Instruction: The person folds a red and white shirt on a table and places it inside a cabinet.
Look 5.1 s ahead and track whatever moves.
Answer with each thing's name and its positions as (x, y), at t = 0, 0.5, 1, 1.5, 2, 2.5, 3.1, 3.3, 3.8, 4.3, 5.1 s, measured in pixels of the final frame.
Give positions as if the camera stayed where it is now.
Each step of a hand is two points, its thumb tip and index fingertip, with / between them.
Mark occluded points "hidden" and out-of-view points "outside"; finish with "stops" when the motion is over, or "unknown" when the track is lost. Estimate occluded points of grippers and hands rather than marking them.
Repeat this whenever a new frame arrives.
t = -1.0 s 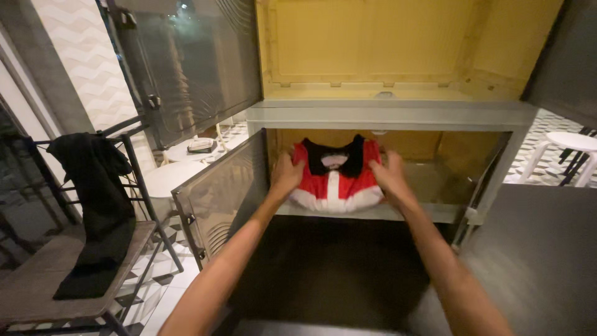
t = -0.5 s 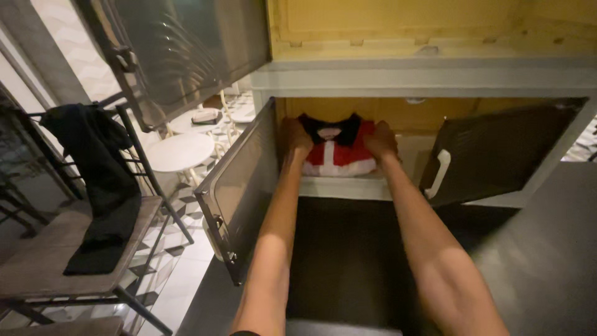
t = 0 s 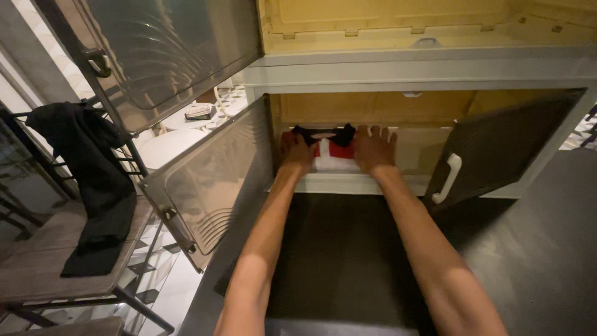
red and white shirt with black collar: (330, 150) (327, 154) (323, 158) (323, 160) (320, 159) (320, 157) (324, 153) (325, 148) (325, 149) (321, 150) (320, 141)
small smoky translucent cabinet door with white handle: (504, 149) (504, 149) (530, 176) (586, 203) (561, 184) stops
left hand: (315, 146)/(296, 134) (314, 149)/(297, 141) (308, 155)/(293, 149) (309, 157)/(292, 151) (305, 154)/(290, 149) (302, 158)/(287, 150) (310, 152)/(292, 145) (310, 147)/(292, 139) (315, 145)/(293, 132) (314, 147)/(291, 136) (307, 127)/(290, 116)
right hand: (355, 139)/(362, 131) (357, 158)/(368, 135) (358, 165)/(368, 138) (455, 187)/(479, 164) (397, 179)/(397, 154) (389, 161)/(392, 144) (332, 161)/(331, 148) (334, 150)/(336, 135) (328, 152)/(341, 139) (329, 155)/(339, 141) (334, 131)/(342, 110)

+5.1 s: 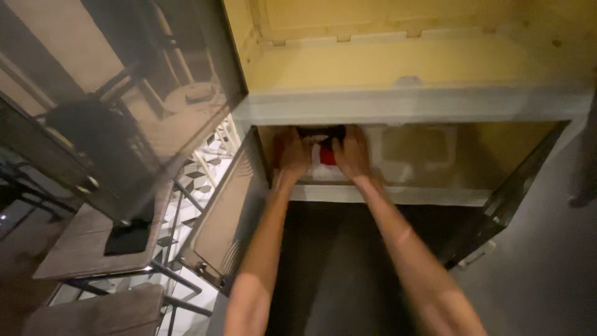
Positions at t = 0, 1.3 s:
red and white shirt with black collar: (321, 154) (383, 132)
left hand: (308, 134)/(291, 122) outside
right hand: (336, 139)/(344, 118) outside

